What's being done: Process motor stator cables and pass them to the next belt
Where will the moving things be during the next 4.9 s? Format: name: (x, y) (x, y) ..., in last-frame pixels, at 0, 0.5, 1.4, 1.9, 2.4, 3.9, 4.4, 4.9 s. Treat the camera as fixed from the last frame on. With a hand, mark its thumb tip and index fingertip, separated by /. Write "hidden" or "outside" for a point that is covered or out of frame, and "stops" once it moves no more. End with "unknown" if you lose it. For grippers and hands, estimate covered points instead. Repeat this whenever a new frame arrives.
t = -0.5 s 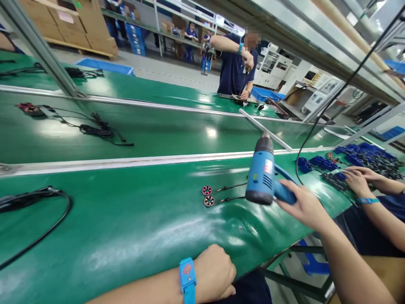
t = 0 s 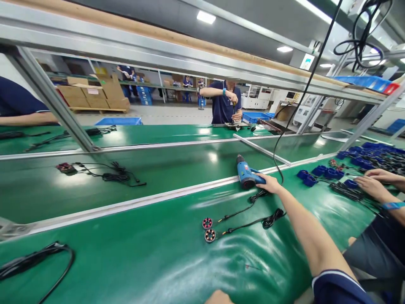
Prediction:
blue heat gun: (246, 174) (253, 183) stops
pair of red stators with black cables: (244, 217) (244, 217) (273, 220) (322, 201) (324, 193) stops
pair of red stators with black cables: (101, 172) (101, 172) (101, 172) (101, 172) (101, 172) (156, 163) (178, 177) (221, 191)
right hand: (256, 184)/(253, 174) (267, 189)/(268, 188) (303, 228)/(298, 216) (333, 196)/(335, 205) (336, 205)/(333, 205) (174, 167)/(176, 164) (191, 181)/(198, 175) (233, 202)/(234, 193)

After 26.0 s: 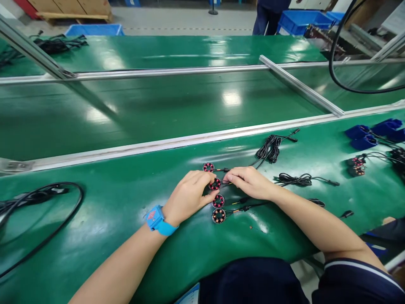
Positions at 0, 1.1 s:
left hand: (217, 189)/(214, 185) (209, 173)/(207, 160)
right hand: (228, 176)/(223, 184) (218, 179)/(208, 162)

